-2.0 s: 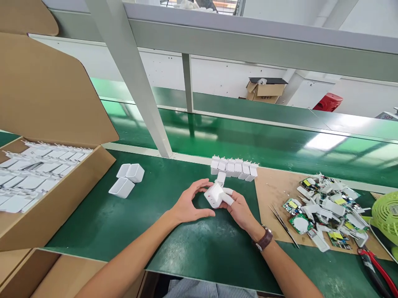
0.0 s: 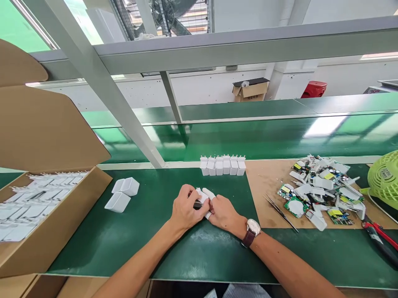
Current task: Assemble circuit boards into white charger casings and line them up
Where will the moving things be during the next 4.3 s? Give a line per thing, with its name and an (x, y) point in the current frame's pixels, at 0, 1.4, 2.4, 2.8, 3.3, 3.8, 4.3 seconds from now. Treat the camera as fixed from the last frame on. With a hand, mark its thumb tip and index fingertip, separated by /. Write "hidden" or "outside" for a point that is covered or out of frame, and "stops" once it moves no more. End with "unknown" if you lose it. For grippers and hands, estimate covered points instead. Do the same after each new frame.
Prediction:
white charger with plug cap: (202, 201) (184, 179) (194, 168) stops
white charger casing: (118, 203) (118, 203) (118, 203) (144, 209) (167, 196) (188, 184) (190, 189)
circuit board with plug cap: hidden hidden hidden hidden hidden (298, 171) (212, 204)
left hand: (205, 198)/(201, 199) (188, 182)/(188, 180) (149, 190)/(143, 175) (139, 209)/(140, 209) unknown
right hand: (207, 210)/(209, 211) (231, 192)/(225, 187) (220, 206)/(207, 196) (215, 203)/(206, 196) (296, 190)/(278, 173) (309, 176)/(289, 165) (232, 199)/(219, 192)

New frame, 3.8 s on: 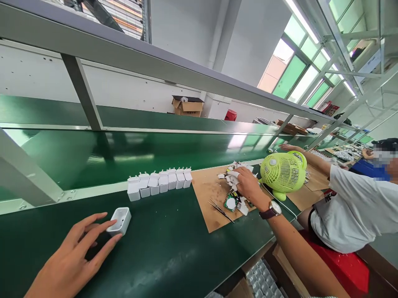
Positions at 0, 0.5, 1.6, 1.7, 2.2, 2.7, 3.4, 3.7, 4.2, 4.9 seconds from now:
white charger casing: (119, 222) (123, 228) (133, 237) (133, 239) (137, 242) (133, 244) (137, 244) (138, 244) (138, 244) (141, 245)
circuit board with plug cap: (233, 179) (159, 237) (149, 238) (146, 240) (148, 231) (152, 224) (145, 235) stops
left hand: (110, 240)/(118, 218) (120, 245)/(122, 232) (150, 252)/(145, 230) (150, 252)/(144, 232) (135, 255)/(135, 224) (138, 258)/(129, 219) (134, 252)/(137, 219) (135, 252)/(136, 219) (136, 251)/(136, 218) (138, 253)/(137, 219)
right hand: (239, 182)/(227, 175) (183, 221)/(168, 218) (166, 243)/(149, 225) (165, 244)/(148, 230) (164, 234)/(156, 215) (169, 229)/(161, 211) (166, 239)/(151, 222) (167, 238)/(153, 220) (166, 239)/(153, 220) (162, 242)/(149, 225)

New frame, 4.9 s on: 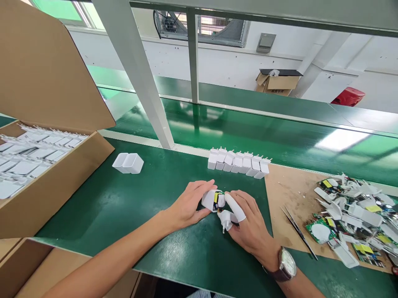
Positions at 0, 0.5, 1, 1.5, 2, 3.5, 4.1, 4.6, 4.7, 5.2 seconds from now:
white charger casing: (210, 200) (216, 200) (214, 198) (220, 200) (214, 201) (214, 207) (212, 203) (215, 207) (216, 206) (208, 188)
left hand: (209, 207)/(215, 182) (208, 203)/(207, 175) (212, 210)/(205, 171) (216, 215)/(208, 173) (215, 221)/(206, 173) (216, 217)/(211, 186) (215, 218)/(212, 185) (217, 221)/(220, 211) (218, 217)/(220, 208) (209, 195)/(209, 188)
right hand: (229, 213)/(225, 194) (221, 213)/(212, 201) (222, 209)/(212, 199) (225, 208)/(216, 198) (224, 210)/(214, 202) (220, 199)/(208, 204) (219, 205)/(218, 198) (208, 221)/(217, 184) (209, 221)/(217, 184) (229, 202)/(230, 180)

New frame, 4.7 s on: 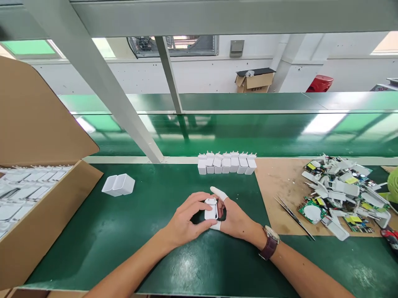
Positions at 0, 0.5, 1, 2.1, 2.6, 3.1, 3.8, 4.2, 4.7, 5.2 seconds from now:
white charger casing: (211, 210) (201, 195) (194, 164) stops
white charger casing: (124, 184) (124, 184) (124, 184) (139, 187) (161, 190) (182, 193) (193, 195) (192, 200) (195, 201) (196, 201)
circuit board with plug cap: (312, 212) (312, 212) (312, 212) (312, 212) (312, 212) (314, 212) (316, 209) (241, 209) (224, 209) (205, 199)
left hand: (213, 221)/(213, 211) (202, 201)/(201, 194) (200, 167)/(196, 163) (140, 192)/(143, 183) unknown
right hand: (207, 227)/(210, 189) (222, 204)/(221, 182) (246, 195)/(240, 197) (242, 169)/(234, 159) (304, 133)/(300, 125) (322, 214)/(306, 200) (330, 213)/(311, 202) (238, 222)/(218, 214) (240, 219)/(230, 198) (220, 206)/(211, 190)

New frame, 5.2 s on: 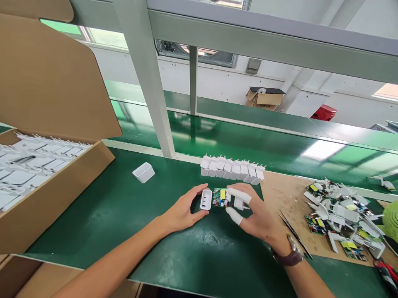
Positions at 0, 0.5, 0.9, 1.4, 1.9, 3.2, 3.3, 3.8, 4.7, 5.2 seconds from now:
white charger casing: (206, 199) (205, 201) (206, 201) (207, 202) (212, 206) (216, 206) (215, 205) stops
circuit board with plug cap: (220, 198) (220, 199) (221, 199) (223, 199) (219, 204) (212, 202) (212, 201) (213, 200) hidden hidden
left hand: (206, 212)/(207, 184) (206, 208)/(211, 184) (208, 209)/(213, 185) (209, 210)/(213, 184) (214, 216)/(219, 190) (209, 207)/(212, 195) (209, 207)/(211, 195) (211, 211)/(209, 189) (211, 209)/(224, 204) (222, 210)/(221, 207)
right hand: (233, 207)/(229, 190) (230, 212)/(226, 192) (230, 212)/(225, 190) (228, 211)/(226, 189) (223, 213)/(224, 193) (221, 212)/(214, 201) (221, 212)/(215, 201) (220, 210)/(214, 200) (214, 217)/(218, 186) (214, 219)/(215, 188)

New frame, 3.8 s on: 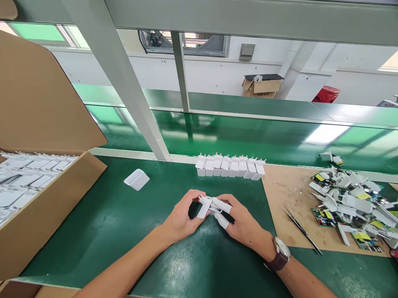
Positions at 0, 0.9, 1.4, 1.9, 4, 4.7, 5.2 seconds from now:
white charger casing: (213, 206) (214, 205) (213, 205) (210, 205) (193, 162) stops
white charger casing: (137, 180) (137, 180) (137, 180) (137, 180) (197, 188) stops
circuit board with plug cap: (324, 217) (324, 217) (324, 217) (324, 217) (324, 217) (324, 210) (334, 211)
left hand: (209, 216)/(205, 193) (207, 215)/(220, 209) (219, 215)/(218, 212) (219, 217)/(214, 215) (207, 194)/(204, 175) (203, 199)/(202, 178) (203, 199)/(201, 178)
right hand: (218, 214)/(211, 204) (213, 221)/(215, 188) (213, 223)/(212, 189) (211, 223)/(213, 189) (390, 236)/(377, 217) (343, 219)/(321, 204) (347, 222)/(326, 206)

